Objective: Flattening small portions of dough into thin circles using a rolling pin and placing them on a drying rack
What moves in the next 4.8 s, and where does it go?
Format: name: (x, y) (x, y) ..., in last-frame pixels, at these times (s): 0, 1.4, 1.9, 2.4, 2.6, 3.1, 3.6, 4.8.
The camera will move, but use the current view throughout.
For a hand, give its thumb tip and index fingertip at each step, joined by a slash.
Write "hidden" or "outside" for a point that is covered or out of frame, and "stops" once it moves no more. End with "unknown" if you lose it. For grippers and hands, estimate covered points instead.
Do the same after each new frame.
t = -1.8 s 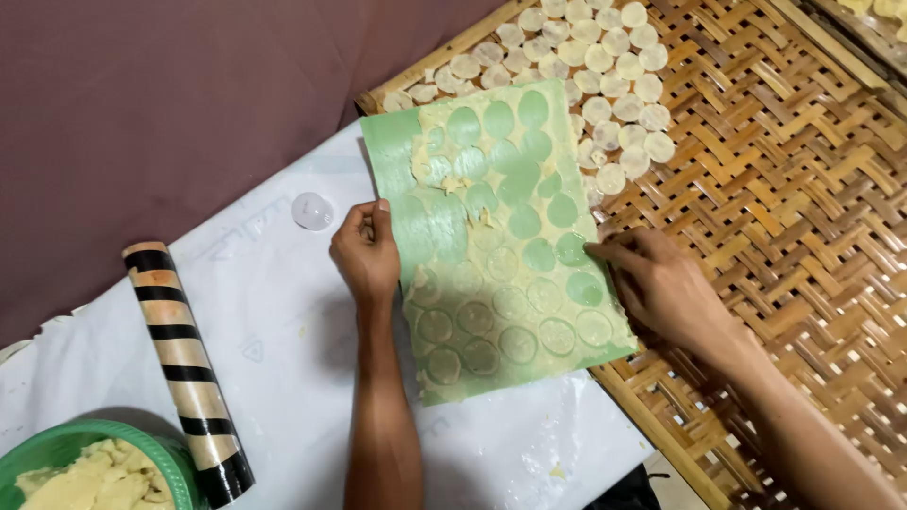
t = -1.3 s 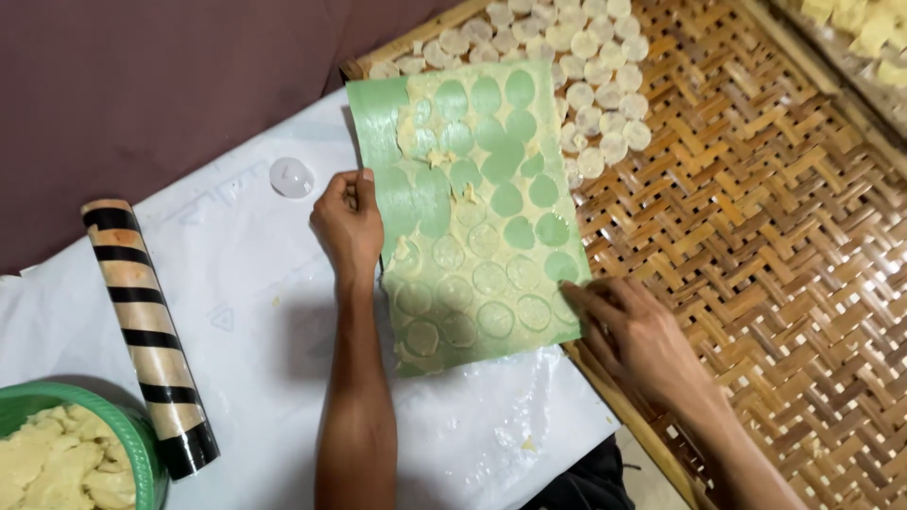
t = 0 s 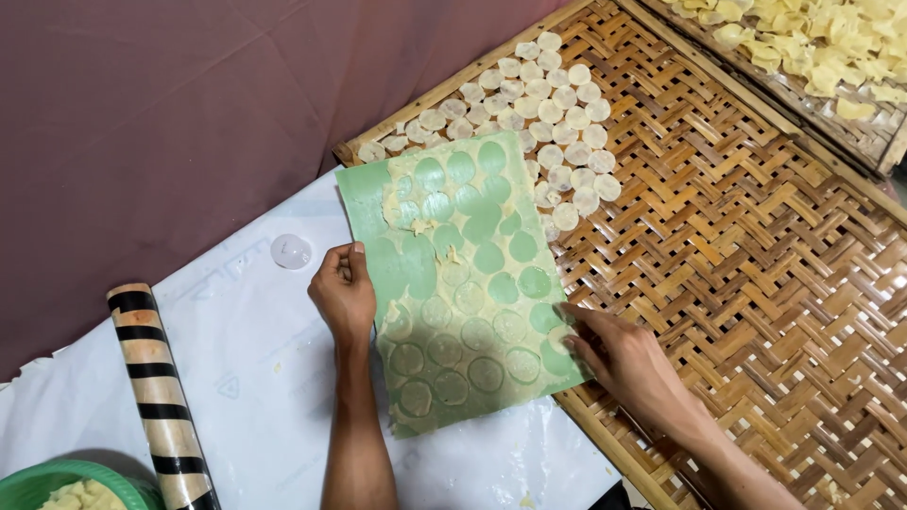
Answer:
thin dough circle: (563, 320) (574, 54) stops
thin dough circle: (510, 327) (510, 327) (510, 327) (510, 327) (510, 327) (510, 327) (513, 329) (561, 26)
right hand: (568, 343)/(563, 306) (578, 52)/(582, 43) (580, 51)/(581, 49) (591, 52)/(602, 38) (555, 164)/(549, 152) (535, 338)/(525, 322) (518, 336)/(521, 328) (575, 16)/(576, 15)

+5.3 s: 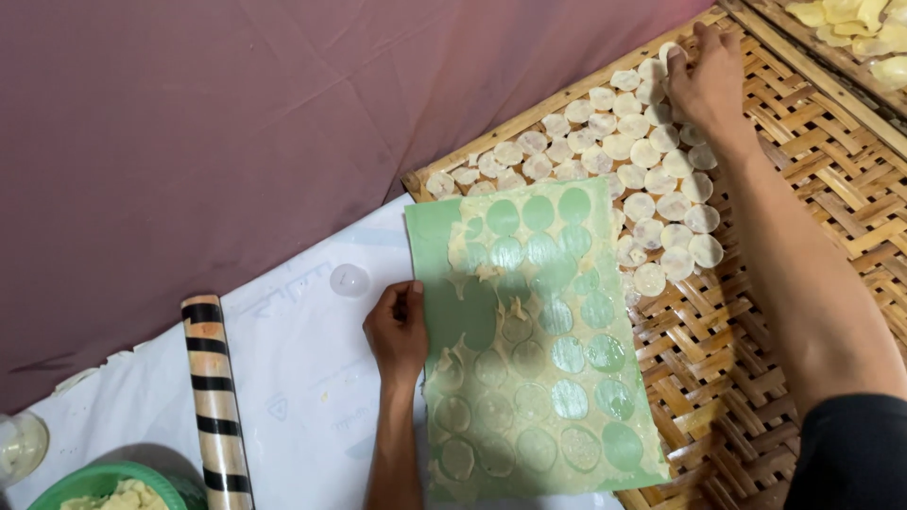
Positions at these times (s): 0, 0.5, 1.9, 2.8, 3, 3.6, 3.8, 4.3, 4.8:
green plastic sheet with dough: (530, 340) (524, 336) (528, 334) (521, 337) (521, 339) (528, 336) (530, 338) (514, 326) (511, 301)
thin dough circle: (529, 358) (529, 358) (529, 351) (634, 190) (659, 133) (687, 44) stops
left hand: (417, 288)/(421, 292) (410, 284)/(423, 293) (416, 285)/(427, 292) (411, 285)/(419, 289) (414, 286)/(420, 291) (415, 285)/(421, 288) (415, 288)/(420, 290) (417, 278)/(422, 276) (422, 268)/(425, 270)
right hand: (674, 51)/(699, 28) (542, 332)/(534, 305) (530, 326)/(523, 322) (649, 192)/(654, 178) (679, 128)/(680, 121) (708, 36)/(706, 42) (704, 41)/(708, 31) (545, 336)/(550, 308) (547, 424)/(551, 397)

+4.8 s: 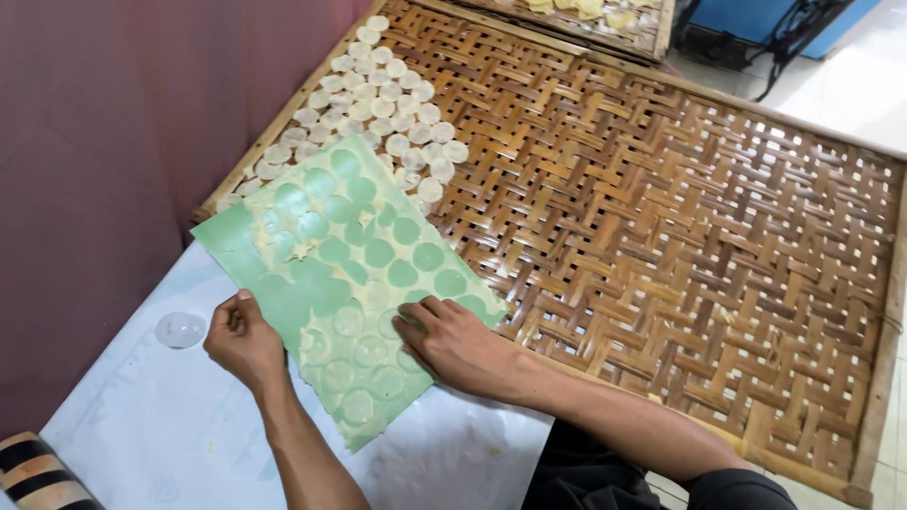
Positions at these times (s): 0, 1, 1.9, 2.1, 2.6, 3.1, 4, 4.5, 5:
green plastic sheet with dough: (347, 280) (351, 294) (365, 299) (367, 301) (368, 289) stops
thin dough circle: (411, 357) (442, 346) (419, 175) (404, 78) (382, 19) stops
thin dough circle: (349, 322) (349, 322) (349, 322) (349, 322) (349, 322) (349, 322) (354, 332) (368, 251) (422, 40)
left hand: (245, 294)/(249, 293) (239, 305)/(252, 311) (242, 309)/(256, 313) (248, 312)/(254, 316) (248, 310)/(254, 311) (243, 303)/(251, 305) (245, 307)/(261, 307) (247, 310)/(260, 309) (246, 308)/(253, 310)
right hand: (408, 345)/(402, 324) (452, 354)/(448, 333) (439, 171)/(432, 159) (416, 67)/(417, 66) (389, 12)/(390, 11) (395, 18)/(389, 2) (359, 327)/(360, 319) (385, 238)/(373, 233) (431, 30)/(425, 19)

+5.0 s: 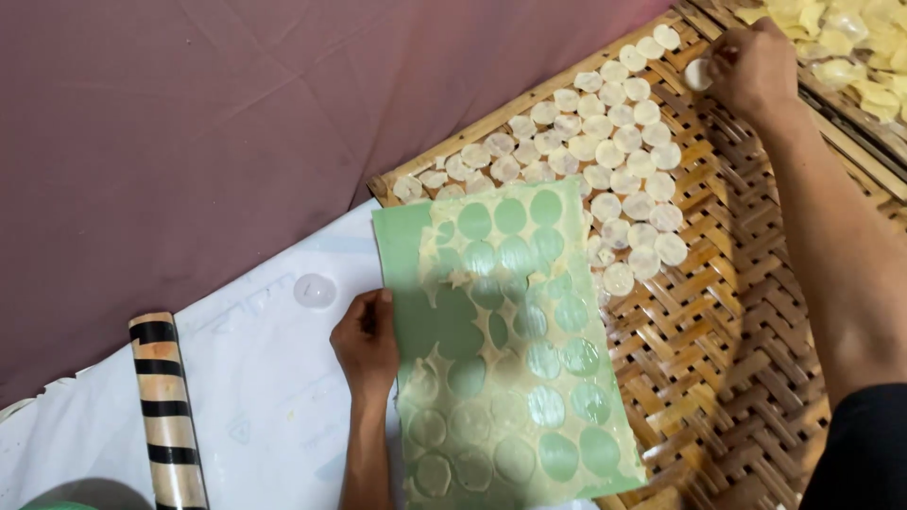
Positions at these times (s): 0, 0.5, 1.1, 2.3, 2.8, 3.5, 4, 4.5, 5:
thin dough circle: (699, 74) (685, 26) (696, 15) (692, 21) (685, 15) (689, 30) hidden hidden hidden
right hand: (718, 66)/(719, 51) (699, 19)/(706, 20) (718, 28)/outside (717, 17)/(720, 16) (709, 2)/(708, 5) (714, 26)/(711, 28) (523, 409)/(514, 380) (526, 419)/(529, 406) (526, 415)/(532, 396)

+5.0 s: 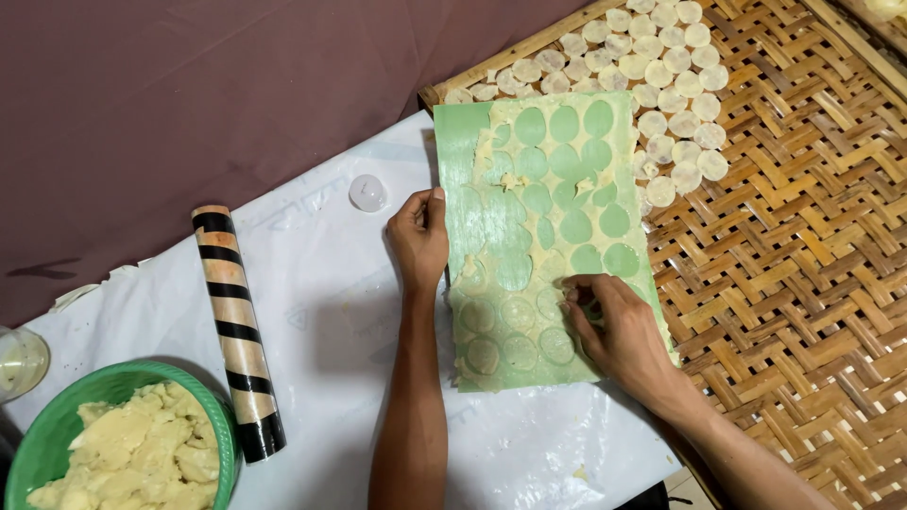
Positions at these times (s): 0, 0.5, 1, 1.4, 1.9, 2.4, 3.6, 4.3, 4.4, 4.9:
thin dough circle: (553, 302) (552, 299) (581, 277) (673, 100) outside hidden outside stops
torn dough circle: (472, 275) (472, 275) (472, 275) (472, 275) (472, 275) (472, 275) (472, 275) (472, 275) (462, 273) (459, 262)
right hand: (563, 307)/(569, 291) (553, 305)/(558, 299) (601, 287)/(596, 274) (689, 93)/(689, 91) outside outside/(740, 5) (492, 230)/(492, 222) (475, 285)/(478, 279) (478, 282)/(481, 282) (468, 240)/(470, 248)

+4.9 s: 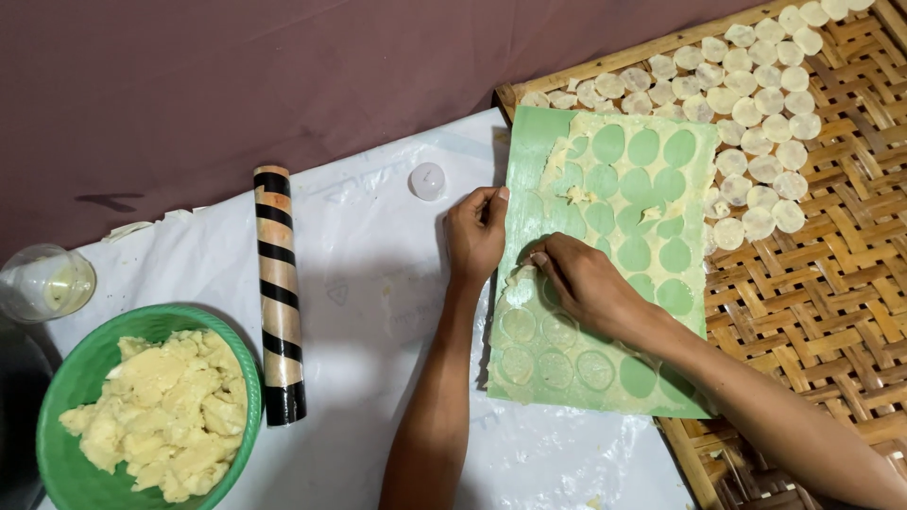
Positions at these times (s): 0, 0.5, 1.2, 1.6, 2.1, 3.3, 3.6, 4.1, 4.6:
green plastic sheet with dough: (605, 261) (606, 264) (592, 278) (593, 278) (599, 278) (604, 263) (608, 263) (603, 266) (597, 272)
torn dough circle: (520, 275) (542, 262) (789, 100) (819, 37) (830, 31) hidden hidden hidden hidden
thin dough circle: (558, 329) (558, 329) (558, 329) (558, 329) (558, 329) (558, 333) (565, 329) (568, 355) (783, 147)
right hand: (535, 255)/(534, 263) (557, 259)/(555, 248) (817, 92)/(822, 95) (840, 37)/(841, 36) (842, 25)/outside (570, 341)/(564, 330) (570, 334)/(572, 326) (587, 359)/(580, 351) (804, 152)/(810, 139)

